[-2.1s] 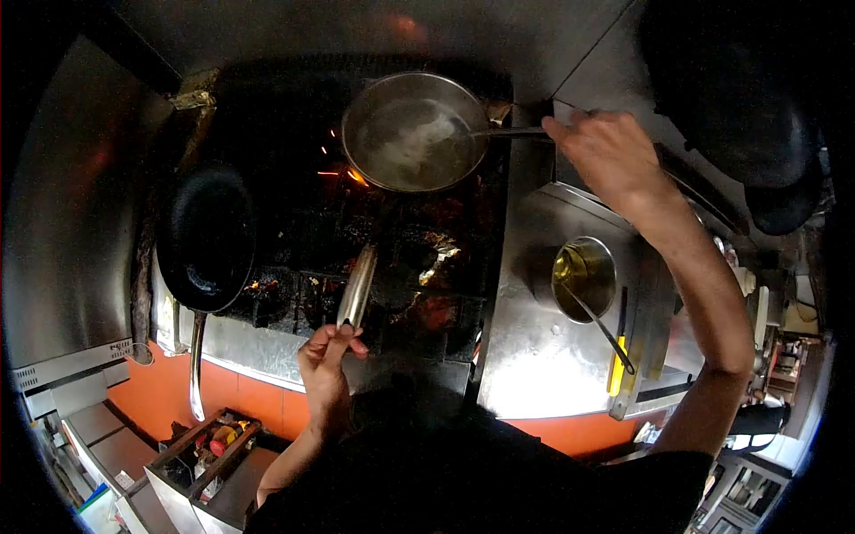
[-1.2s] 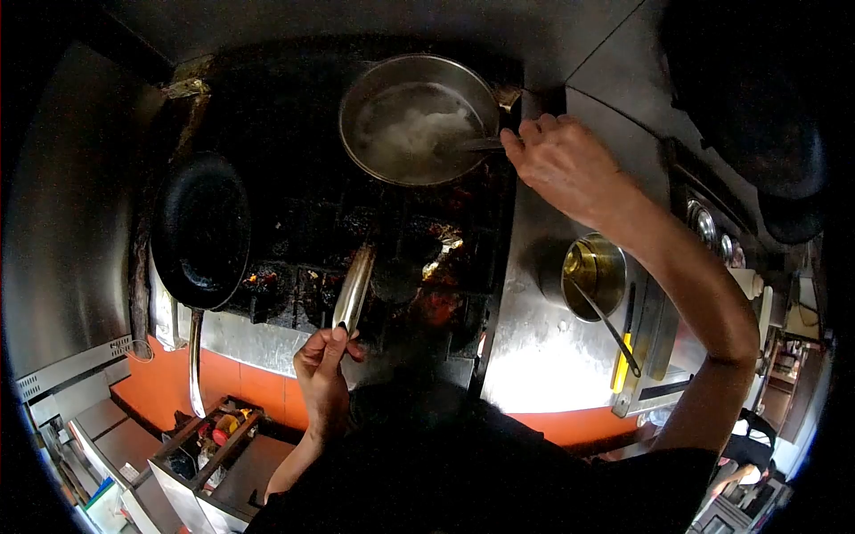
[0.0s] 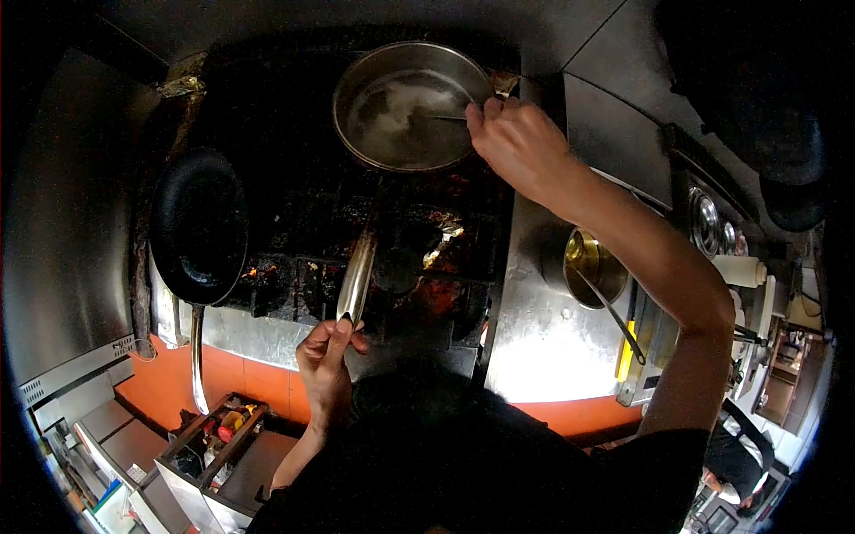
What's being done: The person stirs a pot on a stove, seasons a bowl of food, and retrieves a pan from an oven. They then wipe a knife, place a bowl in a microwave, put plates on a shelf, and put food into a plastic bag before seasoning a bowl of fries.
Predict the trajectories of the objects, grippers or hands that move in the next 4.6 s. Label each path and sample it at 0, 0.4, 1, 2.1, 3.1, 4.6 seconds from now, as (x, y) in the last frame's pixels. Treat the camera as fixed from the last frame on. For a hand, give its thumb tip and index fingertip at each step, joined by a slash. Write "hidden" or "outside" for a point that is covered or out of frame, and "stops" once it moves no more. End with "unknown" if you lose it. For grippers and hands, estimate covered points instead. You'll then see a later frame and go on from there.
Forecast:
metal slotted tongs: (454, 117) (462, 112) (464, 154) (431, 143) (502, 110) outside
left hand: (344, 320)/(357, 332) (343, 322)/(354, 336) (345, 327)/(356, 342) (348, 327)/(361, 341) (356, 331)/(368, 336) (523, 477)/(525, 464)
right hand: (504, 132)/(479, 106) (523, 125)/(496, 97) (522, 147)/(497, 127) (482, 150)/(458, 124) (560, 140)/(547, 105) outside

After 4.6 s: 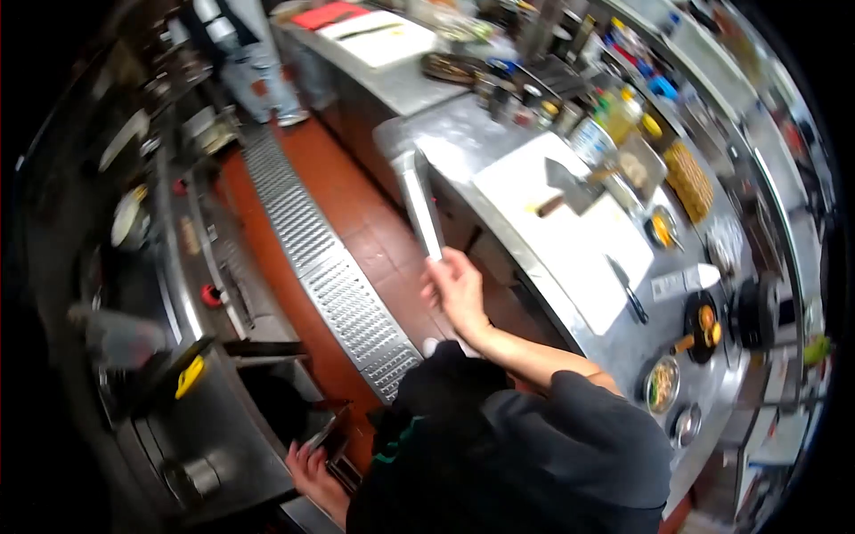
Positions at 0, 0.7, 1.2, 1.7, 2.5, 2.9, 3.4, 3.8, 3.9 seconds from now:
metal slotted tongs: (422, 211) (605, 224) stops
left hand: (291, 458)/(292, 444) (393, 278)/(393, 278) (272, 189)/(275, 193) (262, 116)/(263, 118) (244, 98)/(252, 98) (301, 63)/(309, 67) (403, 39)/(402, 43) (453, 34)/(449, 45) (464, 33)/(464, 46)
right hand: (430, 263)/(431, 256) (590, 251)/(608, 255) (341, 180)/(332, 182) (299, 103)/(308, 106) (270, 130)/(273, 136) (281, 122)/(295, 122) (305, 147)/(316, 154) (309, 164)/(317, 169) (322, 121)/(330, 129)

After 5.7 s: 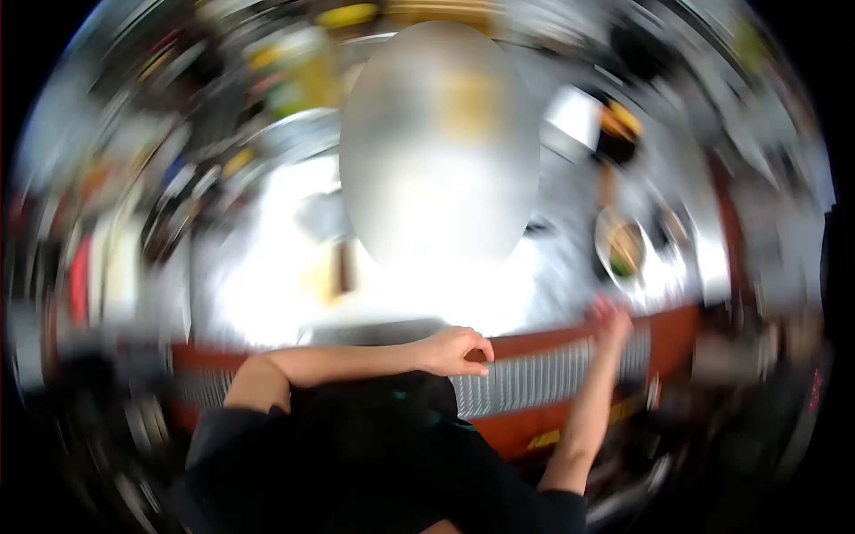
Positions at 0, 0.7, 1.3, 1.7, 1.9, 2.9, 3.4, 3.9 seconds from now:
steel bowl of seafood and greens: (623, 248) (361, 291) (216, 278) stops
dark pepper grinder: (201, 225) (201, 225) (149, 234) (202, 305) (199, 298) (198, 312) (205, 304) (213, 284)
left hand: (484, 363)/(482, 346) (208, 280)/(192, 265) (157, 251)/(145, 219) (188, 276)/(206, 275) (183, 273)/(199, 269) (190, 283)/(208, 282) (202, 280)/(221, 278) (209, 265)/(224, 271)
right hand: (618, 298)/(606, 294) (415, 306)/(417, 301) (207, 291)/(204, 244) (209, 325)/(195, 285) (201, 315)/(207, 283) (193, 328)/(214, 301) (207, 324)/(221, 296) (226, 309)/(209, 268)

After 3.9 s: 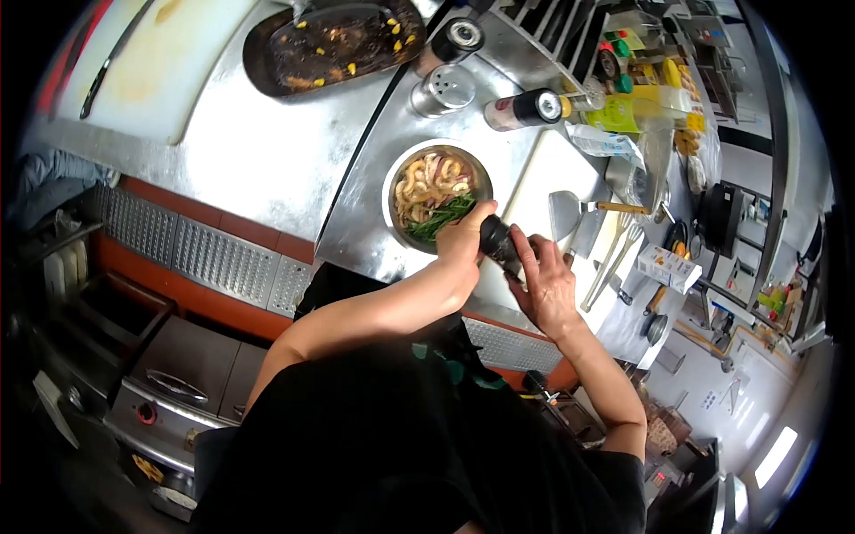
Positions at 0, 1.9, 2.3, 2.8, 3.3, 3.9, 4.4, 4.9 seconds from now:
dark pepper grinder: (502, 246) (497, 51) (497, 51) (497, 51) (497, 51) hidden hidden hidden
clear salt grinder with black top: (522, 109) (507, 281) (491, 224) (498, 216) (494, 69) hidden hidden hidden
left hand: (497, 209)/(490, 217) (490, 225)/(499, 226) (468, 170)/(476, 177) (533, 196)/(514, 184) (517, 99)/(487, 60) (559, 388)/(561, 382) (611, 333)/(607, 330) (589, 282)/(586, 278)
right hand: (506, 287)/(518, 229) (516, 310)/(513, 266) (503, 257)/(503, 215) (512, 273)/(516, 233) (437, 366)/(440, 346) (510, 414)/(508, 406) (562, 460)/(561, 466) (564, 444)/(567, 450)

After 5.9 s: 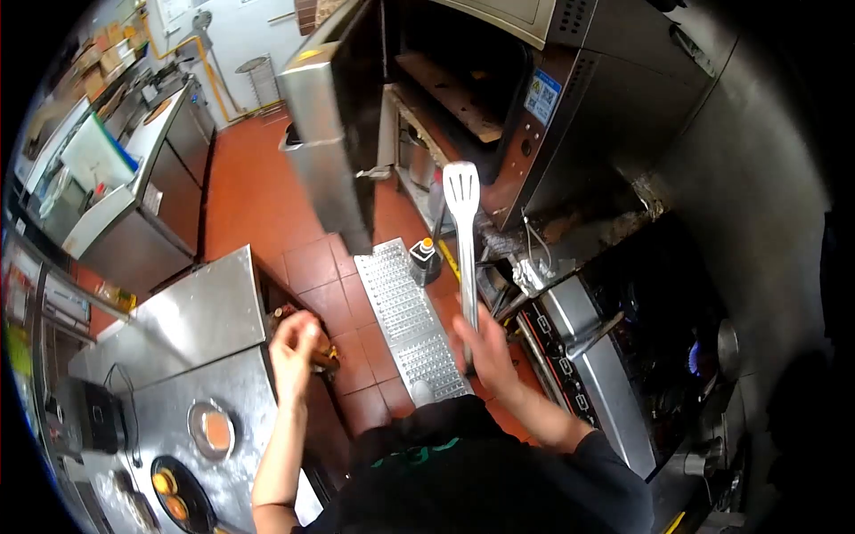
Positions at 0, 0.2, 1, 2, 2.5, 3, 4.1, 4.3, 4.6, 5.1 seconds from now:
metal slotted tongs: (466, 260) (438, 123) (473, 93) (457, 98) (459, 88) (448, 74) (388, 91) (393, 189) (503, 417) outside
steel oven door: (327, 127) (307, 103) hidden hidden hidden hidden hidden hidden hidden hidden
black oval pan with cheese-topped food: hidden (485, 68) (485, 68) (453, 68) (453, 66) (458, 59) (379, 60) (388, 118) (567, 353) outside
left hand: (317, 327)/(312, 315) (243, 231)/(253, 228) unknown
right hand: (460, 314)/(455, 299) (424, 142)/(422, 154) (490, 89)/(488, 89) (461, 96)/(458, 101) (469, 89)/(464, 99) (456, 76)/(452, 85) (396, 122)/(392, 126) (414, 238)/(401, 235) (502, 506)/(507, 465) outside

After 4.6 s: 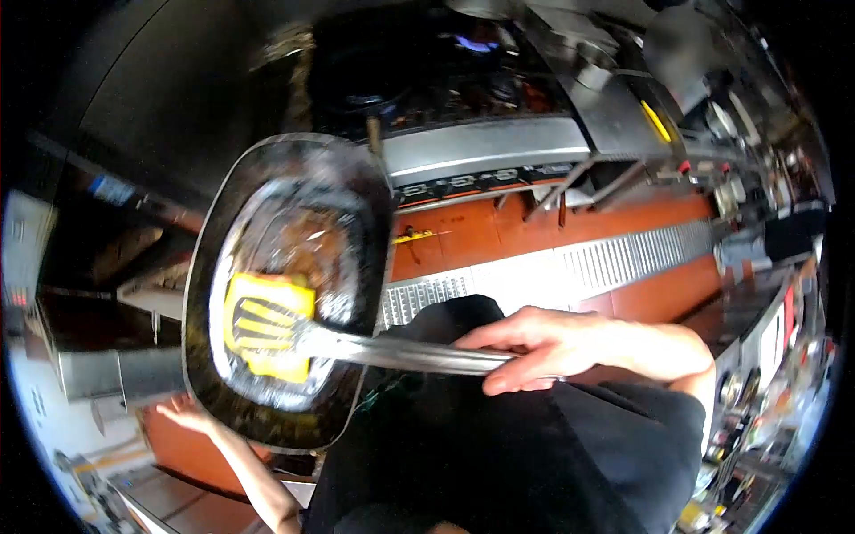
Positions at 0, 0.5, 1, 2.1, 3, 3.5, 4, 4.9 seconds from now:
metal slotted tongs: (381, 351) (708, 248) (757, 302) (767, 332) (752, 346) (750, 370) (748, 359) (766, 364)
black oval pan with cheese-topped food: (289, 291) (737, 207) (780, 289) (774, 340) (749, 360) (755, 372) (754, 380) (759, 377)
black oval pan with corn scraps: hidden (751, 391) (751, 391) (751, 391) (772, 341) (770, 210) (747, 131) hidden
right hand: (489, 394)/(448, 359) (707, 295)/(698, 278) (748, 307)/(743, 308) (769, 322)/(763, 322) (758, 332)/(749, 333) (748, 360)/(742, 362) (750, 361)/(745, 359) (763, 347)/(760, 361)

